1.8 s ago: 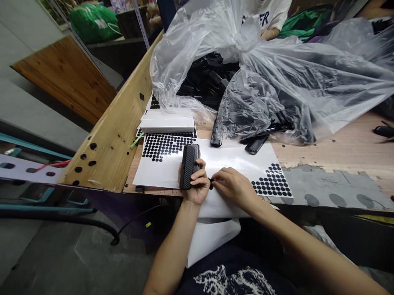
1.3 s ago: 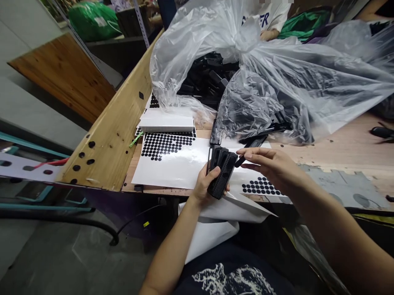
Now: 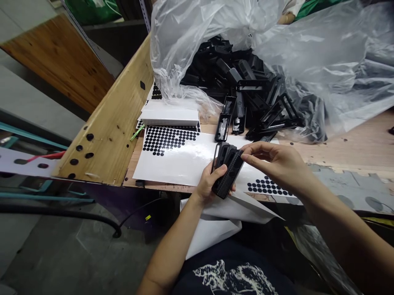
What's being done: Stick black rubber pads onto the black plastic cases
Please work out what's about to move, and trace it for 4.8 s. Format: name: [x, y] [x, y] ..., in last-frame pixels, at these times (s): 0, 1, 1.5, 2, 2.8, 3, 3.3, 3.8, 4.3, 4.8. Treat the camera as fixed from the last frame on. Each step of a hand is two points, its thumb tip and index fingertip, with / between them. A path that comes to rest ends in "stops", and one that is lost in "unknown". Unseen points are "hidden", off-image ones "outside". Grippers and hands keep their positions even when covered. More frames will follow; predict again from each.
stack of black plastic cases: [227, 170] [226, 169] [244, 183] hidden hidden hidden hidden hidden hidden hidden
black plastic case: [267, 137] [267, 137] [267, 137] [267, 137] [281, 166] [257, 191] [239, 171] [229, 165] stops
black rubber pad: hidden hidden hidden hidden hidden hidden hidden [281, 162] [235, 163] [233, 166]
left hand: [227, 164]/[226, 166] [227, 164]/[227, 164] [241, 178]/[225, 151] [221, 159]/[223, 155] [225, 161]/[231, 154] [229, 169]/[247, 169] [237, 170]/[232, 162] [227, 168]/[230, 156] [231, 169]/[231, 153] [231, 170]/[231, 151]
right hand: [241, 156]/[242, 157] [233, 164]/[234, 153] [253, 168]/[250, 151] [382, 194]/[378, 190] [292, 180]/[286, 169] [281, 197]/[265, 183] [288, 158]/[282, 159] [279, 161]/[282, 164] [233, 164]/[235, 168] [232, 165]/[235, 168]

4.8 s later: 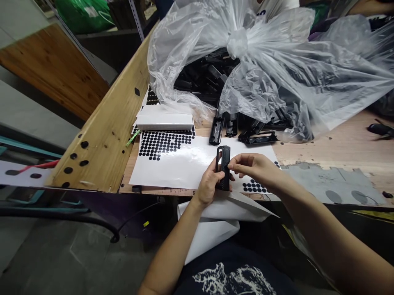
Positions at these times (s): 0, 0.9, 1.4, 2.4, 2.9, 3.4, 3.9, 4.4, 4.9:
black plastic case: [223, 167] [222, 167] [190, 166] [196, 165] [220, 172] stops
black rubber pad: hidden hidden [211, 180] [214, 173] [234, 156] [232, 158] [230, 157] [229, 158] hidden
left hand: [225, 171]/[225, 153] [222, 171]/[225, 156] [185, 165]/[195, 168] [191, 165]/[203, 164] [217, 170]/[221, 157] [220, 172]/[223, 157] stops
right hand: [226, 167]/[229, 170] [230, 158]/[235, 154] [216, 180]/[212, 176] [213, 176]/[210, 168] [235, 152]/[233, 155] [232, 157]/[231, 161] [229, 158]/[230, 162] [228, 158]/[229, 161] [231, 160]/[229, 159]

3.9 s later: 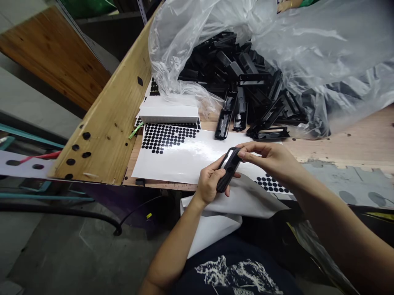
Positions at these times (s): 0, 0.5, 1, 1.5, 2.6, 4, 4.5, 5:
black plastic case: [228, 170] [227, 170] [227, 169] [227, 170] [236, 175] hidden hidden hidden
white backing paper: [222, 213] [222, 213] [222, 213] [222, 213] [222, 213] [212, 241] [303, 251] outside
left hand: [226, 168]/[230, 153] [226, 168]/[230, 153] [226, 168]/[229, 153] [224, 168]/[228, 153] [231, 171]/[231, 159] [206, 231]/[195, 208] [234, 274]/[234, 228] outside/[258, 232]
right hand: [238, 153]/[237, 157] [237, 154]/[237, 157] [239, 155]/[237, 155] [239, 158]/[238, 141] [257, 162]/[250, 156] [218, 242]/[216, 203] [275, 245]/[259, 219] outside/[260, 260]

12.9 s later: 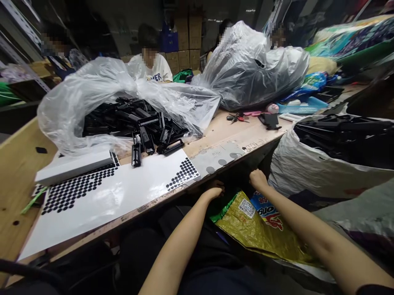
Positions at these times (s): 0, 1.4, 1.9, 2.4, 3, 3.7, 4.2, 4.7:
left hand: [228, 185]/[225, 185] [233, 189]/[230, 189] [233, 189]/[230, 189] [232, 184]/[230, 184] [235, 184]/[236, 188] [232, 181]/[234, 185] stops

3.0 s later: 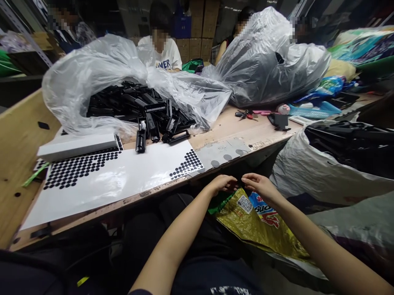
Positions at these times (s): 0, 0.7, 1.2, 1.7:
right hand: [241, 179]/[242, 178] [249, 159]/[250, 160] [250, 140]/[252, 144] [260, 143]/[259, 145]

